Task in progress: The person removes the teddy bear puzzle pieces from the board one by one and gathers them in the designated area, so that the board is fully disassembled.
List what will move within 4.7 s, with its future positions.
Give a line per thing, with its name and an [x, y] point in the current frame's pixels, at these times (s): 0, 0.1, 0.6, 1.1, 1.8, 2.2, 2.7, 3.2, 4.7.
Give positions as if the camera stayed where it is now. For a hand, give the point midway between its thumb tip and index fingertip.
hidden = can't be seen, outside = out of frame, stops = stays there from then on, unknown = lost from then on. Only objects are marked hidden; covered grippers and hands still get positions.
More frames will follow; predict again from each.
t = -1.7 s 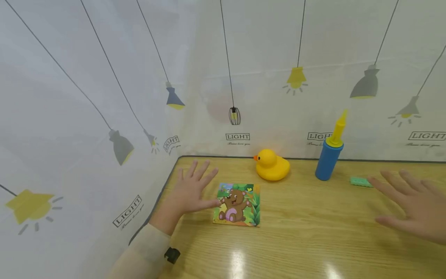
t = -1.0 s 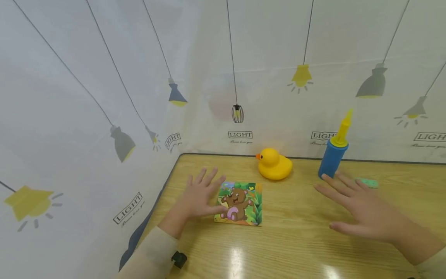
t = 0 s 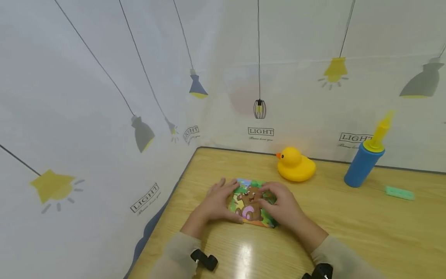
puzzle corner piece with blue sky and green leaves: [242, 185] [242, 185] [242, 185] [242, 185] [242, 185] [242, 185] [241, 186] [241, 186] [292, 196]
right hand: [257, 194] [253, 193] [245, 186] [243, 188] [243, 188] [243, 187] [241, 186] [244, 185] [293, 195]

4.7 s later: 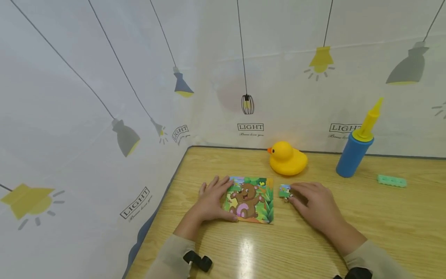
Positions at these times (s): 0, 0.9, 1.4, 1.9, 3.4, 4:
right hand: [286, 190] [292, 189] [291, 187] [271, 190] [251, 184] [247, 188]

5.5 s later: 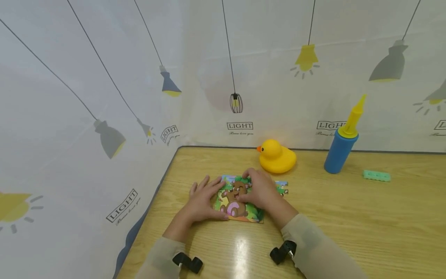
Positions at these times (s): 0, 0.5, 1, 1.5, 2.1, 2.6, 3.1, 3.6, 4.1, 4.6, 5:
puzzle edge piece with brown bear head: [241, 184] [241, 184] [240, 187] [242, 190] [250, 194] [268, 195] [294, 192] [316, 188] stops
right hand: [240, 185] [237, 186] [237, 183] [240, 187] [251, 192] [269, 192] [295, 191] [314, 187] stops

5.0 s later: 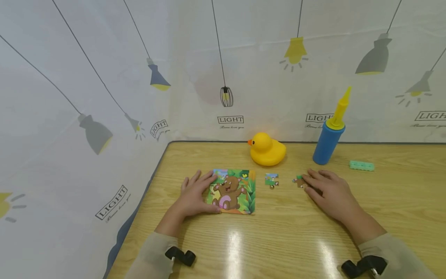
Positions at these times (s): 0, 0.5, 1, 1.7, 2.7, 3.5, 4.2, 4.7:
right hand: [300, 180] [297, 180] [297, 178] [265, 180] [247, 175] [246, 178] [243, 180] [243, 180]

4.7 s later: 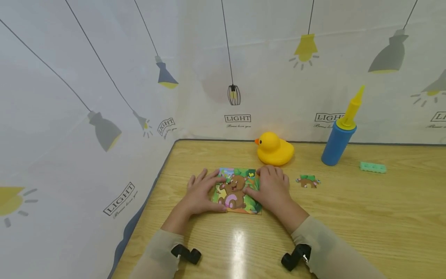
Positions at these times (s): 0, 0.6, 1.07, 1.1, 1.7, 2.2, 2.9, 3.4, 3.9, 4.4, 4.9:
green and orange puzzle corner piece with yellow butterfly: [254, 176] [254, 176] [254, 176] [254, 176] [251, 177] [250, 178] [250, 180] [252, 182] [261, 183] [277, 183] [304, 182]
right hand: [249, 180] [250, 180] [250, 178] [250, 178] [247, 176] [246, 178] [243, 181] [247, 182] [256, 183] [273, 184] [299, 185]

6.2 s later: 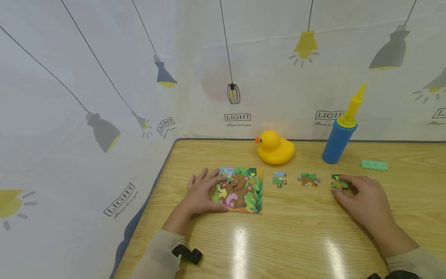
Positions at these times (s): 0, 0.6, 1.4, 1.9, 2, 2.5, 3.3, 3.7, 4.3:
right hand: [331, 182] [329, 179] [299, 184] [285, 185] [281, 185] [254, 192] [230, 185] [228, 183] [227, 187]

